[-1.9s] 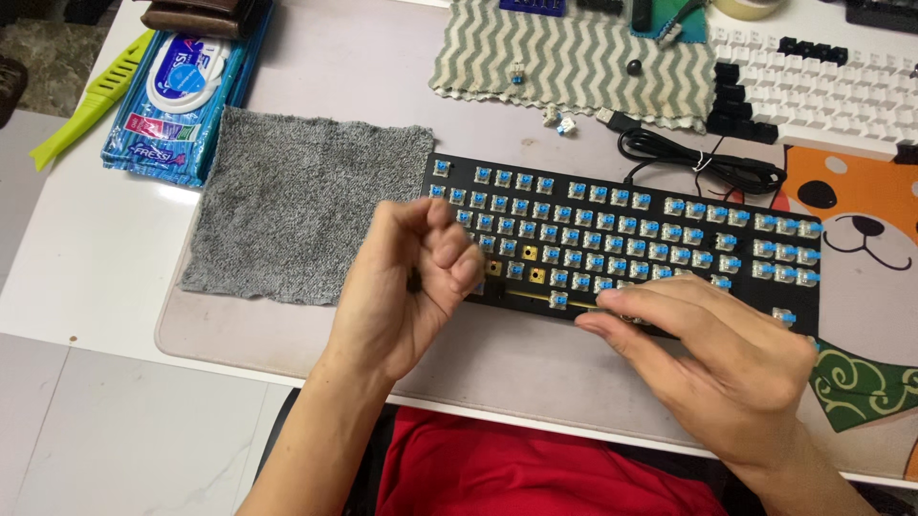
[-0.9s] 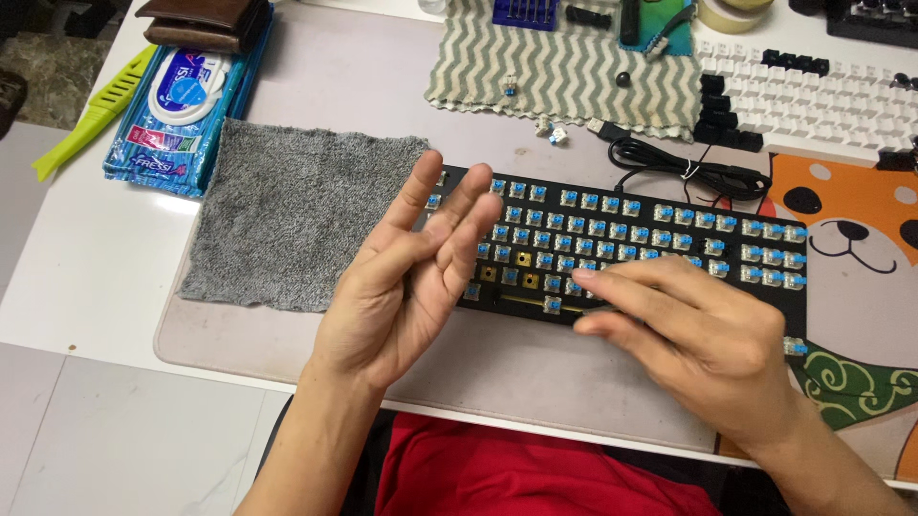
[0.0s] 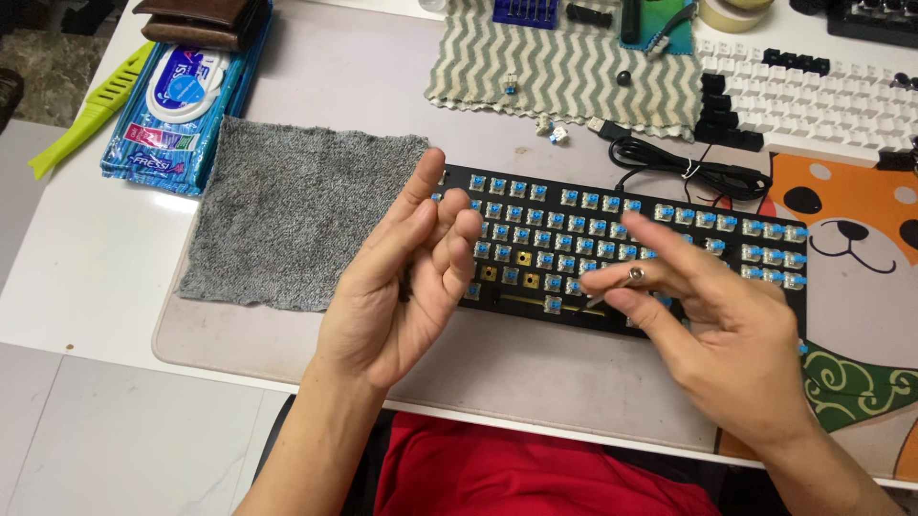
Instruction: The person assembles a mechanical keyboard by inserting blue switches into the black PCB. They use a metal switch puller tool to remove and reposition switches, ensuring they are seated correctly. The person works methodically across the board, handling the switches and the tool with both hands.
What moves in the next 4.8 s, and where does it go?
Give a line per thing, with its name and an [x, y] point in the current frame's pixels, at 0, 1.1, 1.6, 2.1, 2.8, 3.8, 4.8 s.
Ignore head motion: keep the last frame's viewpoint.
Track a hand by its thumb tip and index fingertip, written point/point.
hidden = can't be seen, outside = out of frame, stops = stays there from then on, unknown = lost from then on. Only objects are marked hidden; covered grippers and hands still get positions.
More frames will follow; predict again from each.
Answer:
small metal screwdriver: [615, 287] [602, 298] [639, 301] [794, 320] [734, 325] [716, 324] [716, 320]
left hand: [431, 213]/[441, 160] [556, 320]/[556, 310] [570, 331]/[572, 318] [576, 322]/[570, 310] [562, 292]/[534, 342] [546, 342]/[539, 325] [530, 313]/[515, 354]
right hand: [611, 294]/[620, 222] [611, 293]/[611, 267] [668, 296]/[659, 265] [792, 323]/[818, 292] [729, 323]/[748, 305] [720, 323]/[738, 303] [726, 313]/[746, 288]

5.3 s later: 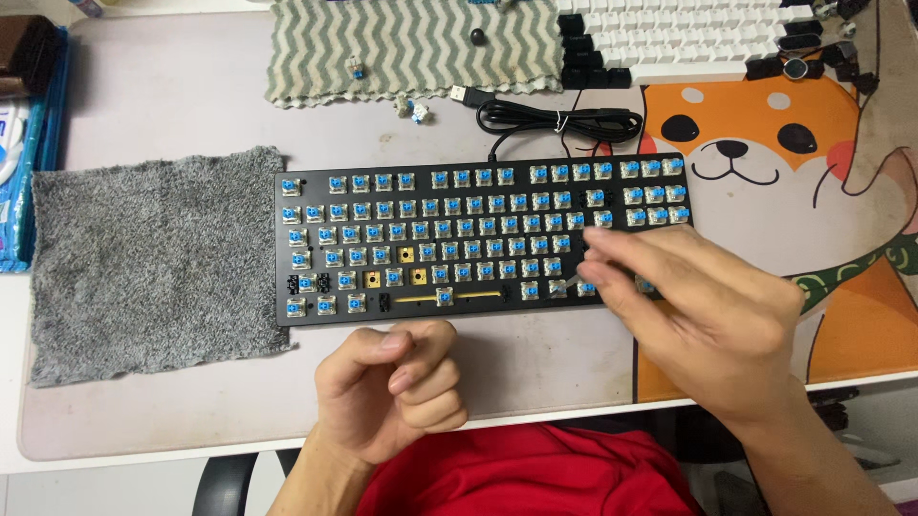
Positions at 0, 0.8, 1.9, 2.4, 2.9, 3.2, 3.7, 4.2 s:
small metal screwdriver: [577, 278] hidden [561, 288] hidden hidden hidden [634, 290] [757, 258]
left hand: [406, 338]/[397, 379] [499, 345]/[471, 389] [541, 311]/[528, 300] [535, 314]/[523, 311] [539, 313]/[527, 309] [540, 315]/[538, 304] [545, 310]/[536, 306] [548, 286]/[543, 304]
right hand: [586, 263]/[594, 233] [554, 307]/[545, 290] [555, 301]/[557, 264] [584, 315]/[548, 294] [587, 304]/[572, 277] [573, 329]/[567, 311] [675, 298]/[665, 271] [744, 257]/[759, 237]

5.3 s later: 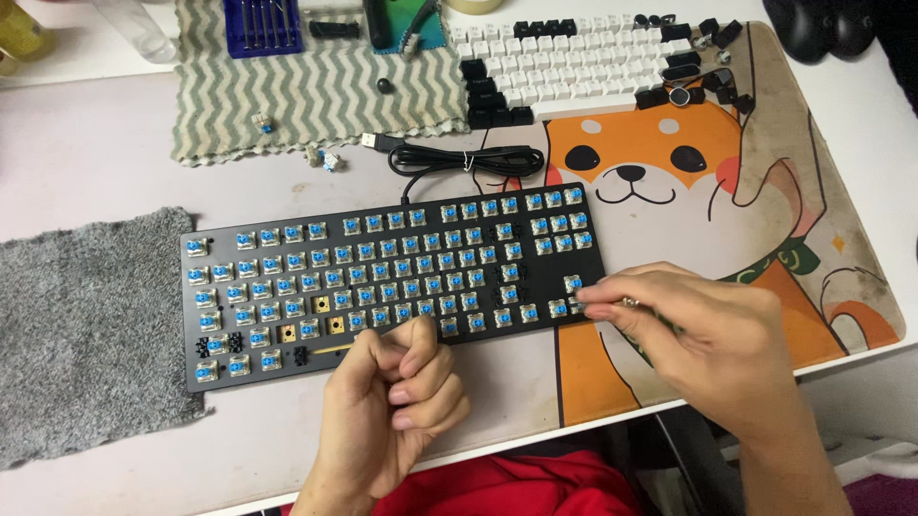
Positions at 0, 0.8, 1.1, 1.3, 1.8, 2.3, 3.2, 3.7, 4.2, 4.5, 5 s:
small metal screwdriver: [610, 302] [617, 292] [600, 285] [583, 298] [623, 283] [662, 268] [644, 255] hidden hidden hidden hidden
small black plastic bar: [334, 29] [334, 29] [334, 29] [334, 29] [334, 29] [334, 29] [334, 29] [334, 29] [328, 23] [335, 24] outside
bunch of small black screws: hidden hidden hidden hidden hidden hidden hidden hidden [186, 61] [228, 32] hidden
left hand: [413, 357]/[401, 377] [407, 333]/[427, 345] [446, 341]/[472, 350] [541, 339]/[538, 330] [579, 301]/[557, 312] [559, 315]/[551, 324] [329, 154]/[308, 179] [247, 58]/[249, 60] [243, 38]/[228, 57] [279, 26]/[277, 40] [322, 10]/[310, 1]
right hand: [602, 305]/[594, 298] [593, 295]/[613, 248] [613, 287]/[583, 248] [592, 282]/[592, 242] [599, 292]/[597, 246] [686, 275]/[681, 211] [670, 239]/[669, 193] [503, 150]/[474, 119] [330, 13]/[332, 15] [343, 24]/[343, 24] outside

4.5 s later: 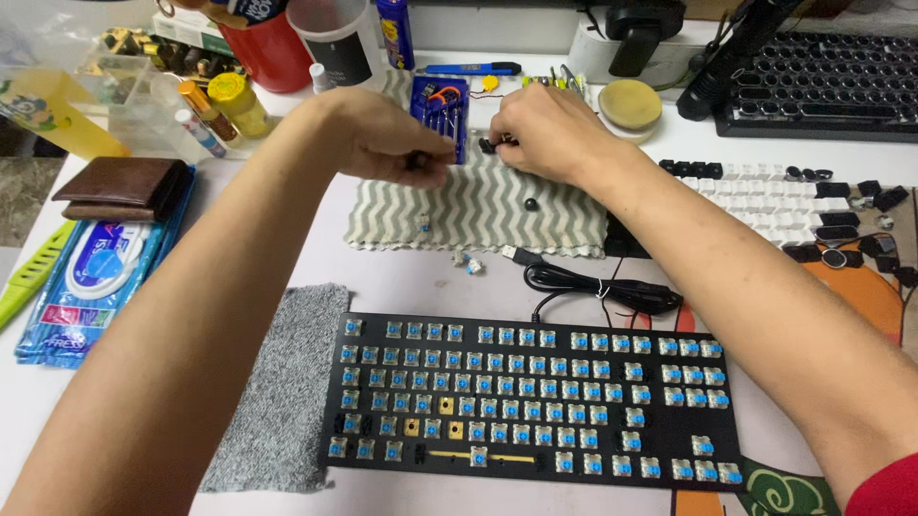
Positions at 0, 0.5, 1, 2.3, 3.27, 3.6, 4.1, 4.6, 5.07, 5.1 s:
small metal screwdriver: hidden hidden [611, 124] [761, 367] [797, 398] [809, 408] [806, 417] [802, 426] [798, 434] [799, 434]
small black plastic bar: [492, 145] [496, 103] hidden [501, 121] stops
bunch of small black screws: [419, 161] hidden hidden [497, 159] stops
left hand: [453, 151]/[448, 161] [487, 136]/[479, 128] [481, 138]/[496, 153] [458, 103]/[474, 86] [298, 438]/[304, 367] [335, 444]/[331, 365] [353, 436]/[333, 362] [336, 433]/[324, 363] [295, 434]/[290, 365] [293, 433]/[289, 365]
right hand: [500, 148]/[499, 146] [500, 111]/[501, 107] [568, 120]/[569, 116] [742, 374]/[735, 341] [770, 418]/[763, 383] [735, 425]/[726, 380] [736, 426]/[726, 383] [746, 429]/[732, 383] [757, 433]/[747, 384] [759, 434]/[749, 385]

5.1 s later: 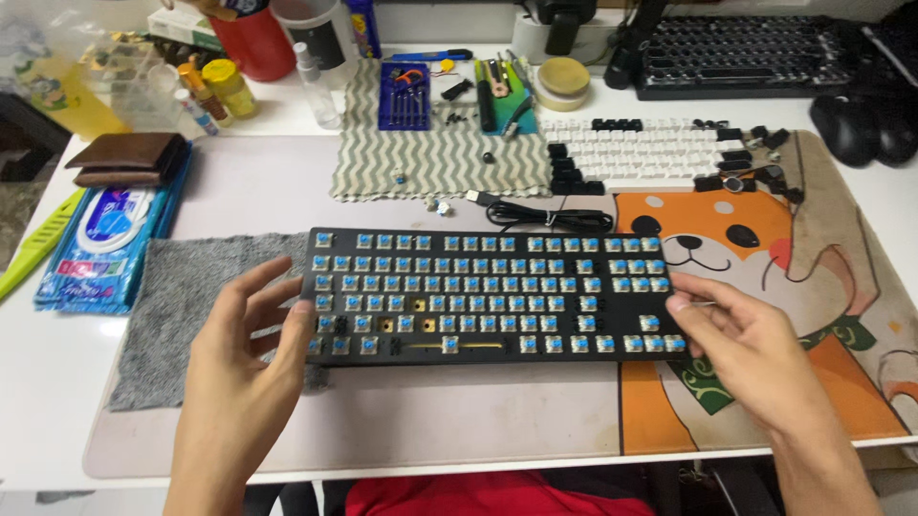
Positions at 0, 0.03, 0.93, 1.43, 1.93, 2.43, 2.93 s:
black keyboard plate with blue switches: [491, 294] [492, 291] [497, 297] [498, 284] [489, 245] [501, 259] [497, 220]
left hand: [304, 307]/[296, 264] [303, 306]/[295, 263] [311, 304]/[305, 269] [318, 312]/[289, 263] [268, 232]/[272, 207] [322, 302]/[306, 239] [320, 232]/[304, 203]
right hand: [675, 306]/[668, 277] [677, 306]/[670, 277] [673, 311]/[668, 280] [670, 302]/[673, 273] [686, 249]/[672, 227] [708, 261]/[685, 263] [663, 250]/[669, 224]

